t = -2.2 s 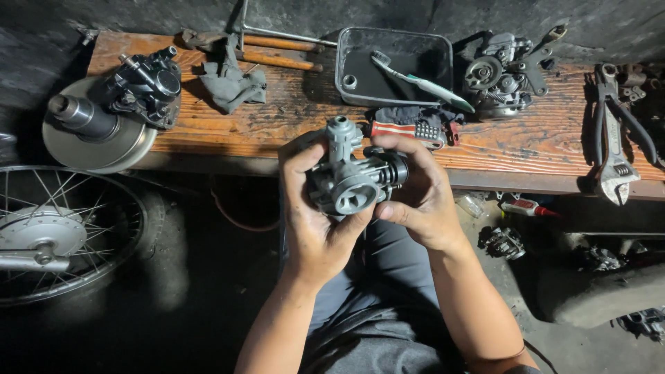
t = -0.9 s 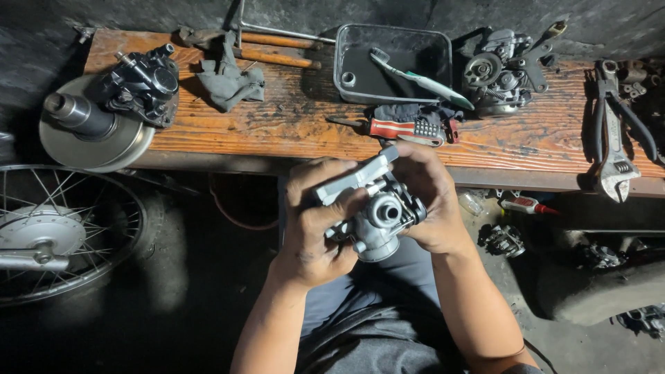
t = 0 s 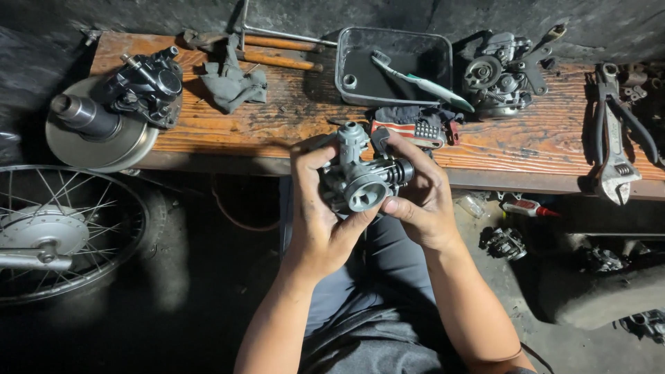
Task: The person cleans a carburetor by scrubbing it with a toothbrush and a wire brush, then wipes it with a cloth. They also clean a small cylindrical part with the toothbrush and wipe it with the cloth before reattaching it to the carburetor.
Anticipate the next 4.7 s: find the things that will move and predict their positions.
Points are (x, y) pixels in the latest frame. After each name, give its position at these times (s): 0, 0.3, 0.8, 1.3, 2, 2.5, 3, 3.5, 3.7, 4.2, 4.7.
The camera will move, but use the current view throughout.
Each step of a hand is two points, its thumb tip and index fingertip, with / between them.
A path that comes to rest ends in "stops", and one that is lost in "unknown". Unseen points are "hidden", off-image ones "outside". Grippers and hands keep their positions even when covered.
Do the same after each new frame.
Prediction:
silver carburetor body: (359, 177) (341, 157) (328, 159) (290, 173) (198, 213) (221, 217) (203, 236) (213, 246) (212, 235) (230, 155) (228, 116)
left hand: (388, 195)/(345, 154) (363, 177)/(321, 143) (367, 176)/(325, 139) (349, 180)/(306, 142) (279, 182)/(260, 151) (249, 191)/(250, 157) (269, 196)/(250, 170) (275, 183)/(281, 165) (274, 174)/(284, 161) (281, 141)/(256, 121) (304, 123)/(269, 93)
right hand: (378, 209)/(387, 136) (369, 189)/(390, 121) (358, 182)/(371, 112) (347, 187)/(349, 139) (301, 196)/(304, 145) (301, 194)/(299, 178) (313, 187)/(316, 186) (317, 185)/(319, 190) (323, 182)/(328, 186) (354, 178)/(350, 160) (351, 178)/(347, 162)

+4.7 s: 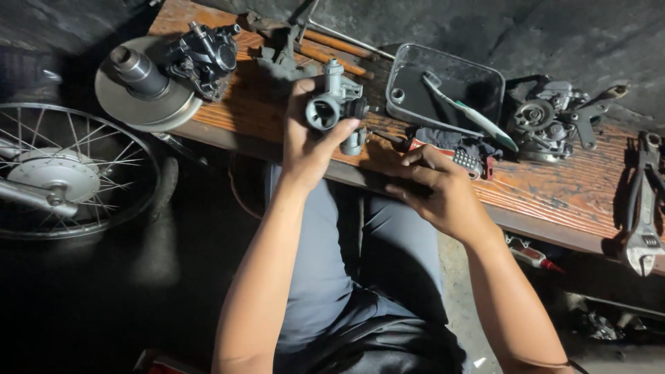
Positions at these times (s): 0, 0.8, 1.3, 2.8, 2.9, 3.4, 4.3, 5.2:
silver carburetor body: (335, 108) (346, 112) (348, 117) (348, 107) stops
green and white toothbrush: (469, 111) (469, 111) (469, 111) (469, 111) (496, 114) (489, 118) (489, 119) (496, 124)
small cylindrical metal part: (397, 96) (397, 96) (397, 96) (397, 96) (397, 96) (421, 94) (478, 89) (471, 95)
left hand: (366, 128)/(338, 91) (368, 132)/(340, 91) (365, 135)/(340, 100) (420, 98)/(423, 71) (441, 98)/(447, 81) (426, 109)/(417, 93) (478, 102)/(481, 82) (477, 106)/(467, 93)
right hand: (392, 190)/(392, 174) (377, 136)/(388, 117) (374, 139)/(387, 121) (535, 143)/(540, 136) (532, 137)/(536, 129) (524, 137)/(530, 129) (511, 133)/(516, 127) (520, 152)/(519, 142)

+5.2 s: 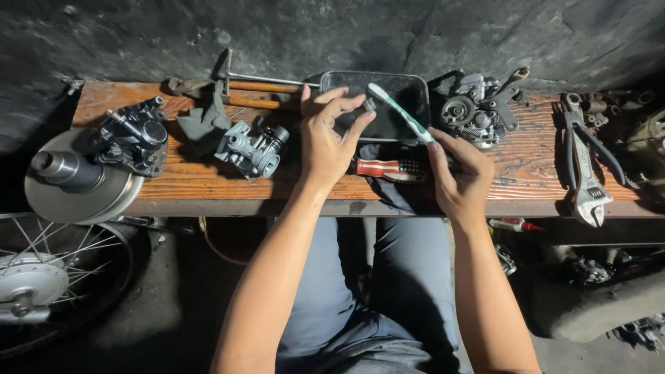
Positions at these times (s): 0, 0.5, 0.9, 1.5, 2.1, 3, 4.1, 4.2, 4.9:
green and white toothbrush: (409, 119) (433, 126) (424, 129) (429, 124) (432, 126) (423, 130) (415, 130) (420, 131) (430, 120)
left hand: (377, 113)/(365, 103) (374, 113)/(364, 96) (369, 111)/(365, 90) (367, 114)/(356, 103) (368, 114)/(361, 100) (369, 118)/(353, 111) (367, 115)/(358, 102) (370, 116)/(362, 98) (370, 117)/(361, 97)
right hand: (430, 144)/(427, 134) (450, 141)/(456, 137) (439, 128)/(439, 130) (457, 139)/(453, 135) (470, 140)/(459, 137) (458, 142)/(449, 138) (432, 132)/(432, 137) (439, 131)/(437, 137) (465, 135)/(458, 130)

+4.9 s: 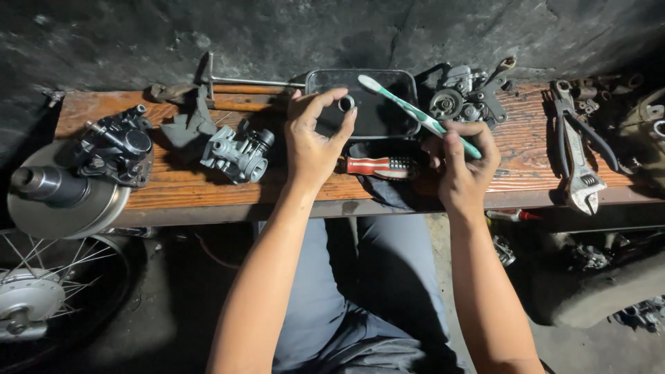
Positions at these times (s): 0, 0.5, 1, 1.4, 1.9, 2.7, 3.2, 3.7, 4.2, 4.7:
green and white toothbrush: (420, 115) (403, 128) (397, 123) (401, 132) (401, 130) (405, 122) (400, 120) (406, 127) (411, 116) (399, 121)
right hand: (453, 129)/(446, 125) (420, 145)/(433, 136) (421, 145)/(415, 135) (411, 149)/(407, 130) (420, 139)/(413, 138) (428, 138)/(424, 139) (427, 124)/(423, 138) (412, 138)/(412, 131) (424, 132)/(422, 122) (420, 139)/(416, 130)

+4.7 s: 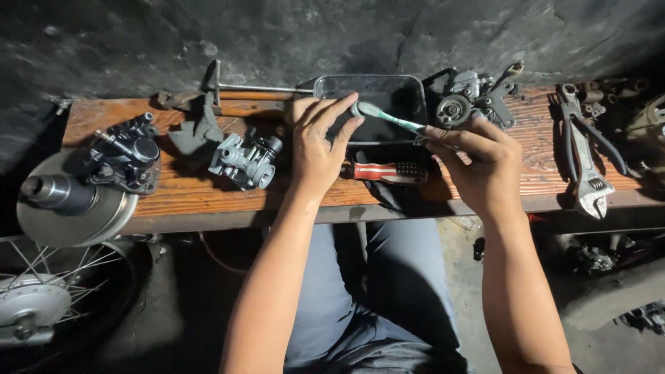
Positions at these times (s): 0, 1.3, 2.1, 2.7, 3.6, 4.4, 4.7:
left hand: (363, 118)/(360, 95) (368, 124)/(352, 108) (363, 123)/(353, 102) (363, 124)/(351, 102) (373, 120)/(351, 109) (361, 112)/(355, 85) (360, 114)/(355, 92)
right hand: (431, 143)/(427, 134) (420, 143)/(425, 135) (416, 151)/(422, 143) (420, 149)/(425, 143) (413, 153)/(422, 148) (410, 138)/(411, 124) (427, 138)/(428, 128)

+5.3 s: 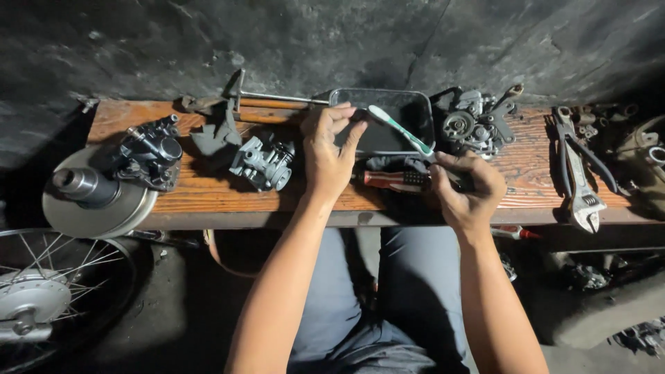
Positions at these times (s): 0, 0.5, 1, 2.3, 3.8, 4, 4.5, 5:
green and white toothbrush: (418, 142) (418, 148) (419, 138) (371, 152) stops
small cylindrical metal part: (359, 114) (361, 112) (362, 114) hidden (392, 133) (406, 142) (412, 148) (409, 162)
grey cloth rag: (216, 135) (216, 135) (216, 135) hidden (361, 161) (376, 153) (391, 154) (390, 167)
left hand: (365, 121)/(354, 113) (364, 120)/(355, 115) (371, 121)/(361, 109) (190, 115)/(188, 99) (345, 170)/(342, 140) (396, 172)/(391, 158) (407, 170)/(405, 160) (405, 185)/(404, 171)
right hand: (432, 166)/(437, 160) (434, 165)/(439, 163) (438, 148)/(434, 138) (316, 158)/(314, 145) (397, 141)/(397, 121) (410, 148)/(411, 128) (409, 160)/(418, 138) (410, 169)/(414, 155)

